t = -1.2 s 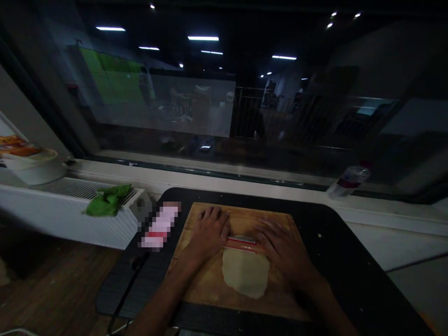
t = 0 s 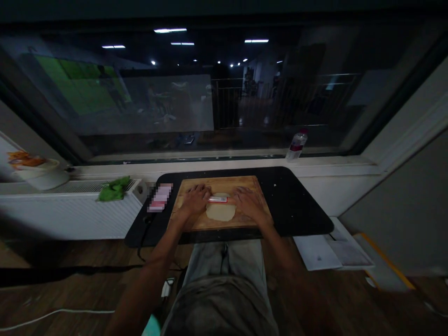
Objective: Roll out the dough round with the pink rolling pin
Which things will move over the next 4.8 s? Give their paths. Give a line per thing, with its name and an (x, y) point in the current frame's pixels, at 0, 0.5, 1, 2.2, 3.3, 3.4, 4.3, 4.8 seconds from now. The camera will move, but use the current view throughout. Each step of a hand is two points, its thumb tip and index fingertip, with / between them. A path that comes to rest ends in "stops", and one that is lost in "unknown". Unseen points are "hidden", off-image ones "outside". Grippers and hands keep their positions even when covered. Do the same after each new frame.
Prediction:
rolling pin with pink label: (218, 200) (218, 201) (217, 206) (247, 170) (248, 170) (248, 170) (246, 171) (233, 184)
flat dough round: (221, 210) (221, 210) (221, 210) (224, 204) (218, 203) stops
left hand: (205, 196)/(210, 191) (204, 201)/(207, 195) (204, 206)/(207, 198) (238, 209)/(228, 191) (232, 210)/(219, 198) (229, 211)/(221, 199) (230, 208)/(227, 198) (203, 182)/(207, 182)
right hand: (234, 194)/(230, 194) (235, 195)/(234, 195) (238, 205)/(234, 197) (251, 182)/(247, 179) stops

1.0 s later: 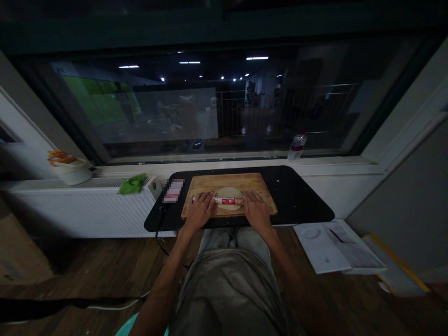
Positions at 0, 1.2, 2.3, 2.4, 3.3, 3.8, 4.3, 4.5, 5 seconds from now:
rolling pin with pink label: (225, 201) (252, 168) (253, 168) (254, 168) (252, 169) (240, 181) (228, 194) stops
left hand: (213, 201)/(215, 194) (245, 204)/(235, 188) (239, 204)/(226, 195) (237, 205)/(229, 196) (237, 202)/(235, 195) (213, 179)/(216, 180) (215, 185)/(216, 187) (214, 188)/(217, 190) (215, 191)/(216, 187)
right hand: (245, 198)/(241, 193) (256, 178)/(253, 177) stops

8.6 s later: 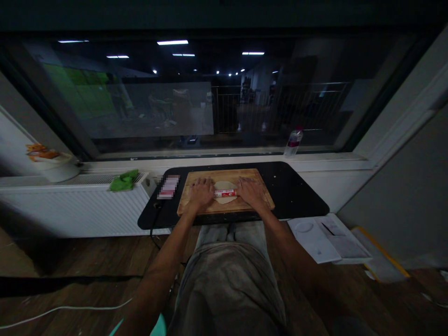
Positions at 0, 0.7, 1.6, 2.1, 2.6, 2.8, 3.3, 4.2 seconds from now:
rolling pin with pink label: (224, 193) (223, 197) (232, 171) (244, 164) (242, 165) stops
left hand: (211, 186)/(211, 180) (208, 188)/(209, 184) (224, 187)/(218, 184) (233, 194)/(231, 188) (212, 188)/(212, 189) (220, 185)/(215, 182) (222, 185)/(217, 181) (215, 203)/(222, 196)
right hand: (238, 182)/(239, 182) (237, 199)/(234, 191) (245, 182)/(244, 176) (253, 179)/(254, 173) stops

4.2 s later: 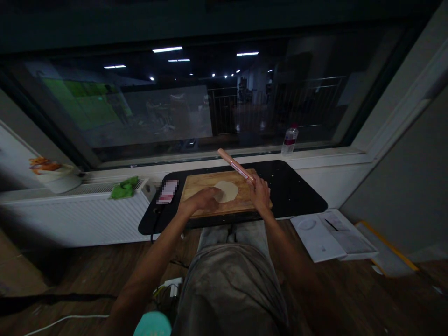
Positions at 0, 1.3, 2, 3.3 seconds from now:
rolling pin with pink label: (239, 168) (237, 169) (236, 170) (225, 191)
left hand: (214, 205)/(222, 197) (224, 197)/(227, 194) (223, 198)/(224, 198) unknown
right hand: (250, 181)/(250, 174) (249, 181)/(250, 175) (249, 180)/(250, 174) (240, 185)/(237, 186)

